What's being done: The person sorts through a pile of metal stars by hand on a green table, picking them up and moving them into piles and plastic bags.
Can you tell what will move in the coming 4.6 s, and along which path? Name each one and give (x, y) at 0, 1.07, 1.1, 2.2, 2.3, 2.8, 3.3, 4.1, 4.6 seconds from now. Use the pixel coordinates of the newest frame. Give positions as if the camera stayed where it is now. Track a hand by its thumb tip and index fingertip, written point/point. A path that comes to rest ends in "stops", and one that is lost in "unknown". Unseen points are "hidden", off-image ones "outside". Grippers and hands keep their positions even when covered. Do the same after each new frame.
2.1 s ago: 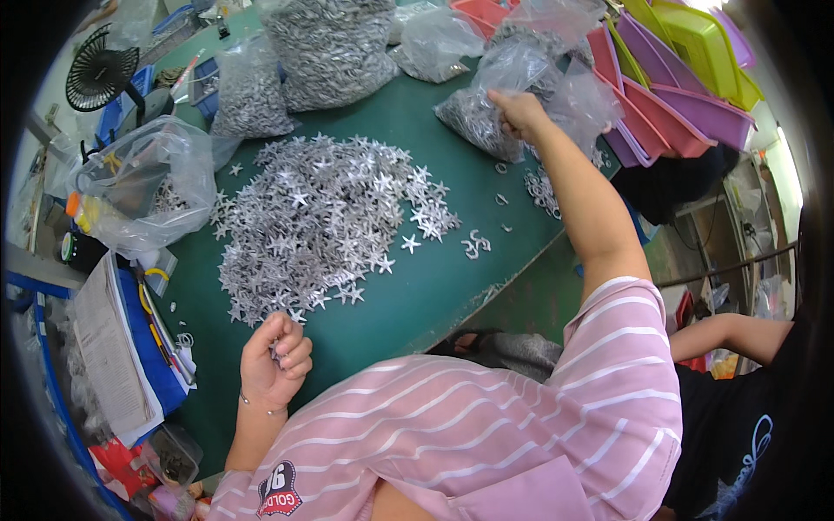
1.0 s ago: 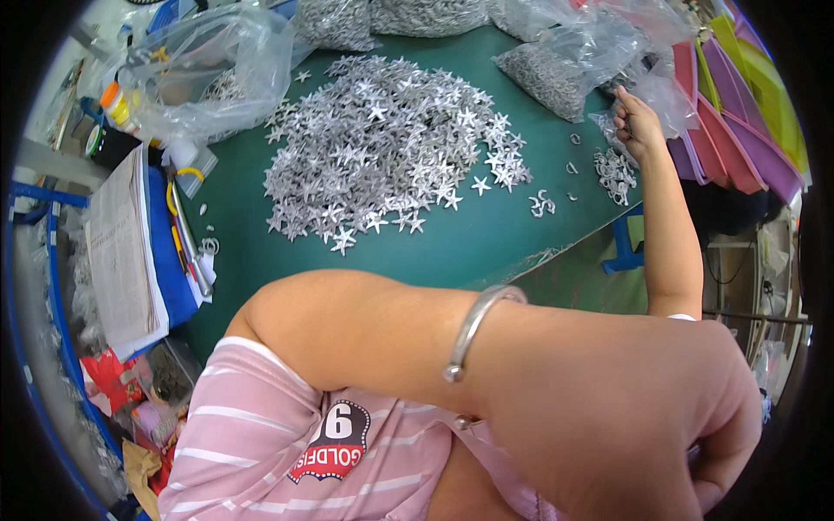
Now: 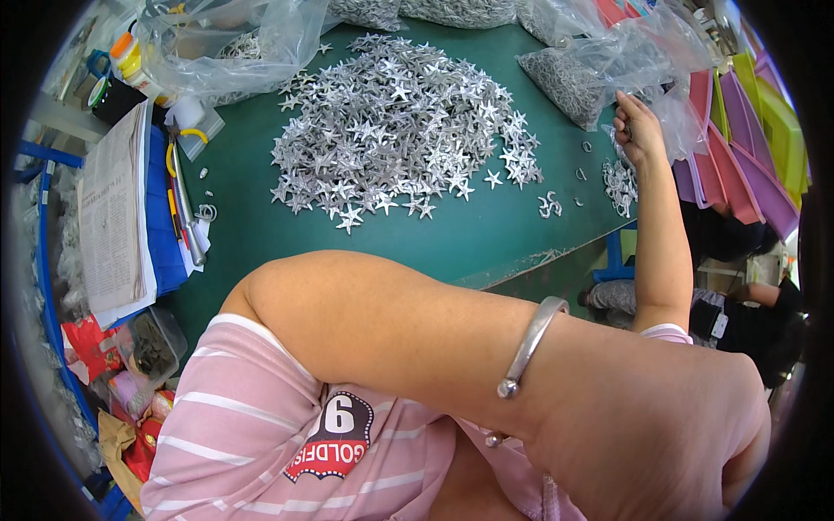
small clear bag of metal pieces: (577, 78) (579, 81) (579, 81) (579, 81) (579, 81) (572, 78) (568, 60) stops
handful of metal stars: hidden (309, 248) (301, 252) (295, 266) (296, 265) (300, 259) (292, 250) (309, 254) (310, 263)
right hand: (616, 91)/(617, 96) (481, 206)/(473, 210) (454, 210)/(449, 211) (601, 58)/(605, 66) (588, 58)/(593, 66) (603, 66)/(591, 71) (604, 55)/(589, 55) (608, 65)/(601, 65) (512, 73)/(504, 89)

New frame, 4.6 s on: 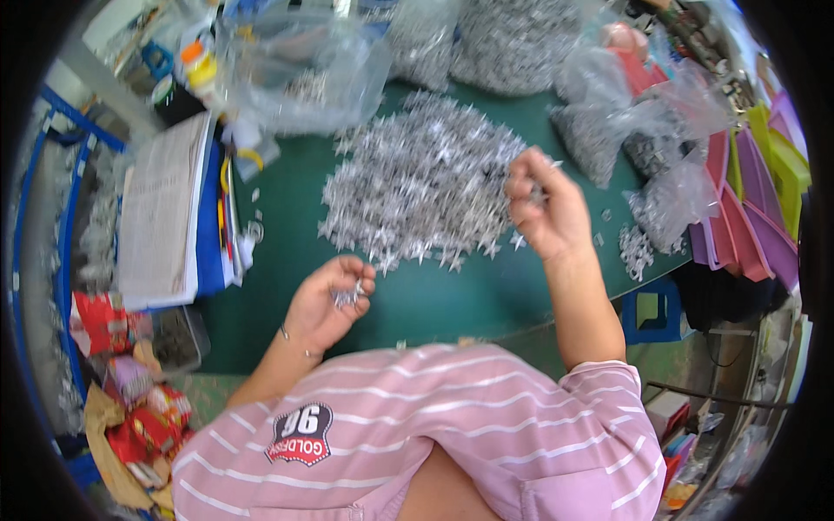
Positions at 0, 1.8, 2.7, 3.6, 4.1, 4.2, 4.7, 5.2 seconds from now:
handful of metal stars: (345, 296) (393, 288) (378, 279) (371, 265) (361, 270) (358, 272) (362, 261) (311, 102)
left hand: (348, 279)/(354, 265) (395, 296)/(389, 291) (372, 247)/(387, 249) (369, 241)/(377, 238) (359, 244)/(367, 241) (356, 244)/(364, 242) (356, 241)/(368, 227) (301, 82)/(314, 75)
right hand: (542, 148)/(534, 161) (437, 256)/(435, 254) (390, 225)/(385, 226) (568, 131)/(599, 121) (611, 123)/(607, 125) (615, 124)/(609, 126) (650, 38)/(663, 31) (535, 228)/(536, 221)

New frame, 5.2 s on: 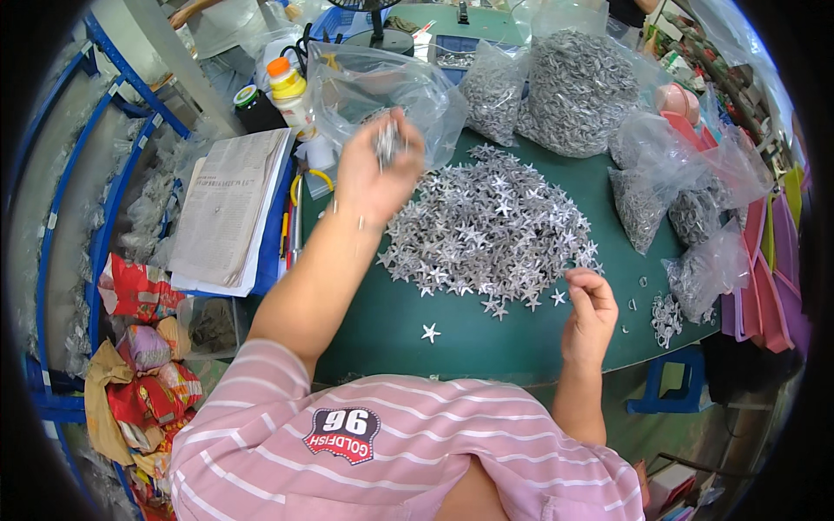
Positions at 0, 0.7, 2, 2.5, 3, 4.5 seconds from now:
silver metal star: (430, 332) (430, 332) (430, 332) (430, 332) (430, 332) (417, 345)
silver metal star: hidden hidden (394, 333) (399, 329) (374, 340) hidden
left hand: (382, 121)/(393, 116) (410, 288)/(417, 261) (387, 330)/(390, 322) (399, 334)/(398, 325) (389, 328)/(390, 325) (410, 346)/(412, 335)
right hand: (573, 286)/(575, 280) (446, 307)/(425, 291) (487, 341)/(482, 334) (468, 346)/(467, 342) (442, 337)/(445, 327) (464, 353)/(464, 346)

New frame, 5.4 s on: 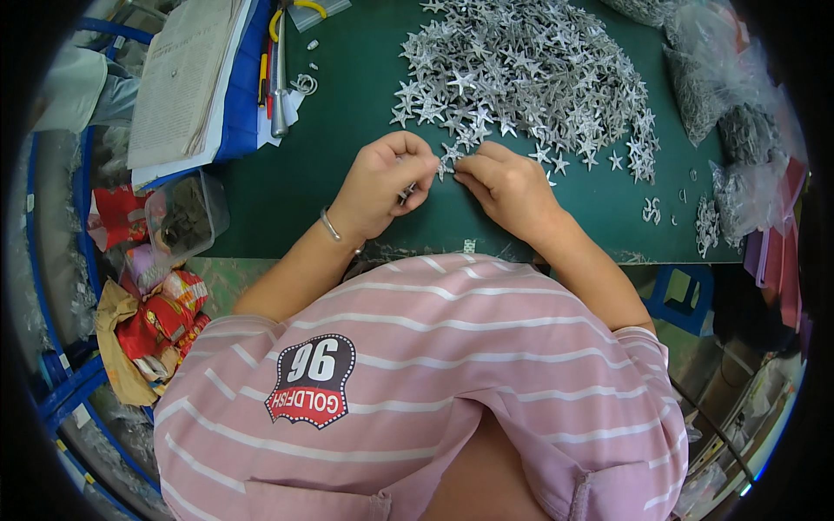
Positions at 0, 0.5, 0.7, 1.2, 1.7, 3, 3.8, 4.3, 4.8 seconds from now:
silver metal star: hidden hidden hidden hidden hidden hidden hidden (433, 154) (425, 169)
left hand: (428, 158)/(426, 162) (440, 186)/(434, 173) (424, 200)/(424, 189) (443, 189)/(438, 184) (450, 121)/(441, 133) (458, 142)/(450, 136) (418, 122)/(410, 107) (410, 165)/(412, 156) (418, 170)/(415, 159)
right hand: (465, 178)/(464, 170) (459, 167)/(456, 147) (474, 188)/(476, 174) (490, 206)/(496, 193) (506, 157)/(506, 159) (492, 159)/(503, 156) (461, 151)/(464, 144) (493, 132)/(487, 133) (462, 151)/(463, 145)

